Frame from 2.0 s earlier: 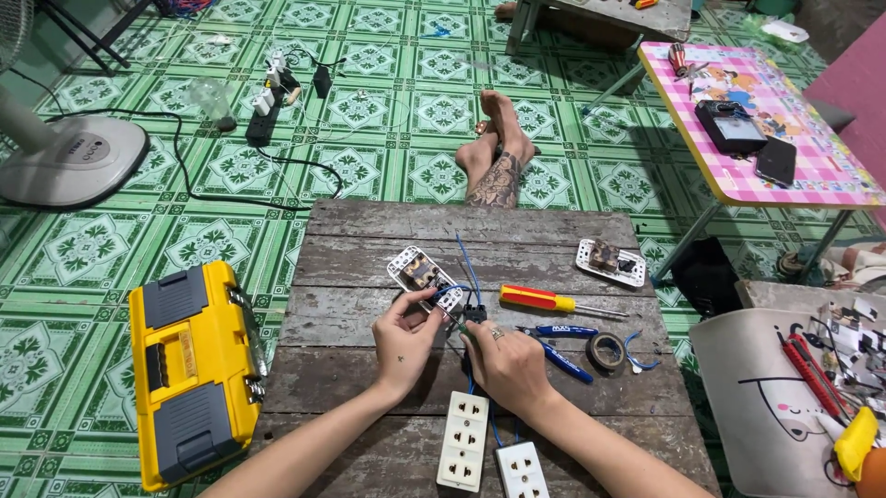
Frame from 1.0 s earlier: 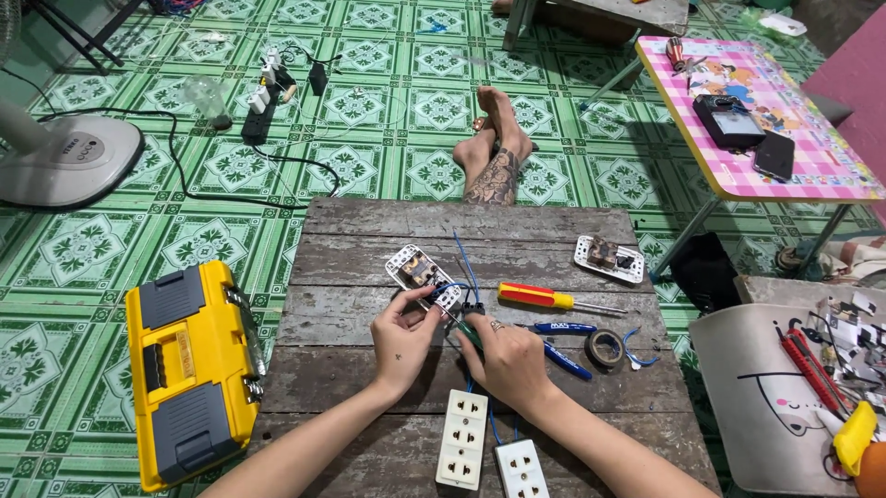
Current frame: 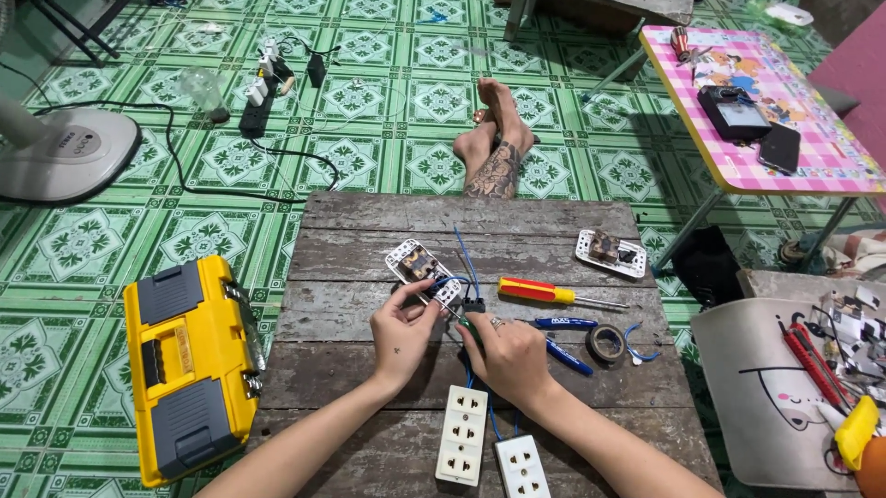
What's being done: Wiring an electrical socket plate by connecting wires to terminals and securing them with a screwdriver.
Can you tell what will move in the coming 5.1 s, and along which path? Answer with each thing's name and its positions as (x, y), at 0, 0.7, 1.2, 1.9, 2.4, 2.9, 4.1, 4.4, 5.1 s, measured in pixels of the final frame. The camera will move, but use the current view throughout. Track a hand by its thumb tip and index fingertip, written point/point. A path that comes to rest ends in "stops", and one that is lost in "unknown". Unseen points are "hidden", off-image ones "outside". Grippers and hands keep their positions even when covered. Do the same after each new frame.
green-handled screwdriver: (465, 324) (464, 324) (464, 325) (462, 325) (473, 332) (482, 335) (484, 332) stops

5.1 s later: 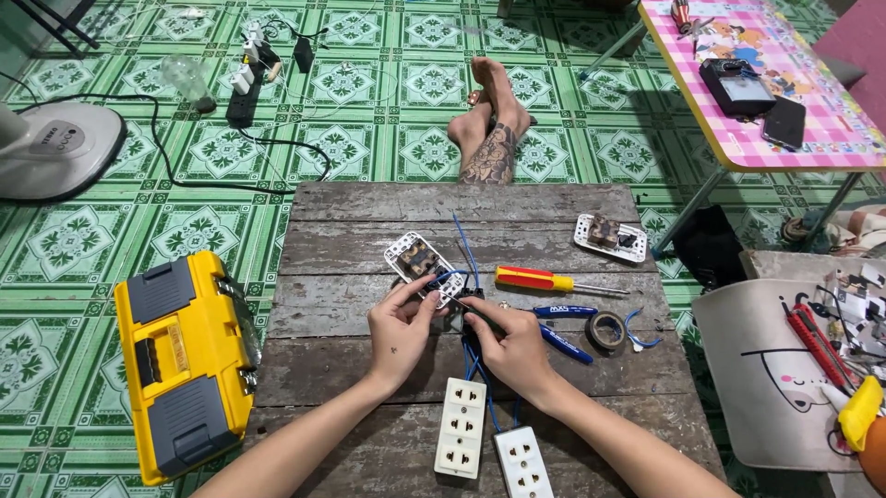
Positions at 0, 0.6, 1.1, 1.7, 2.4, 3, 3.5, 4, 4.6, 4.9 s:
green-handled screwdriver: (480, 318) (474, 314) (476, 319) (477, 319) (477, 320) (479, 321) (474, 316) (470, 316) (525, 284) (471, 266)
right hand: (469, 317)/(459, 299) (469, 315)/(465, 305) (467, 315)/(462, 304) (471, 314)/(463, 306) (470, 317)/(464, 305) (466, 317)/(466, 303) (466, 316)/(474, 306) (469, 318)/(474, 312) (518, 288)/(528, 282) (497, 289)/(470, 265)

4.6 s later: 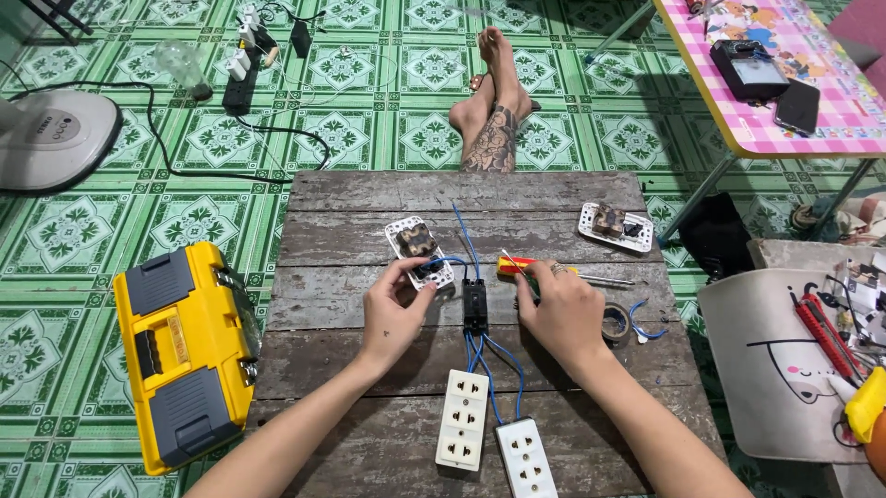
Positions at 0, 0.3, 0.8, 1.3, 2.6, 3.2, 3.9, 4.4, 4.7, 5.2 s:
green-handled screwdriver: (526, 274) (472, 256) (490, 273) (489, 273) hidden hidden hidden hidden (461, 300) (458, 301)
black breaker block: (475, 306) (475, 306) (474, 313) (453, 348) (461, 348) stops
blue wire lead: (468, 241) (468, 241) (489, 276) (455, 301) (457, 303) (472, 290) (462, 288) (469, 282) (452, 286) (444, 282)
right hand: (519, 278)/(529, 272) (498, 279)/(470, 255) (485, 285)/(478, 285) (468, 300)/(459, 294) (465, 280)/(453, 276) (463, 261)/(453, 266) (453, 273)/(447, 273) (484, 279)/(485, 275) (458, 283)/(451, 273) (446, 285)/(443, 277)

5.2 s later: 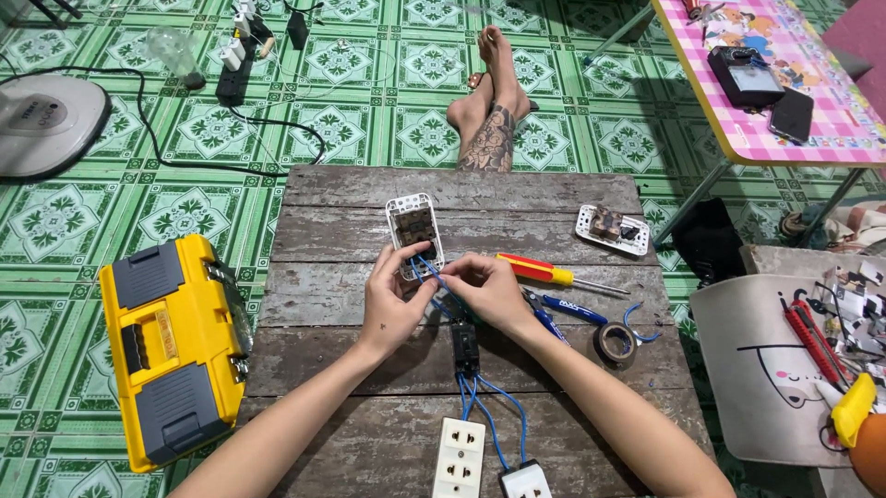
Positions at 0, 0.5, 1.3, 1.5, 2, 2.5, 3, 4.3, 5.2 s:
right hand: (445, 284)/(442, 275) (445, 279)/(440, 270) (444, 274)/(437, 268) (443, 273)/(440, 269) (440, 271)/(441, 260) (445, 270)/(439, 260) stops

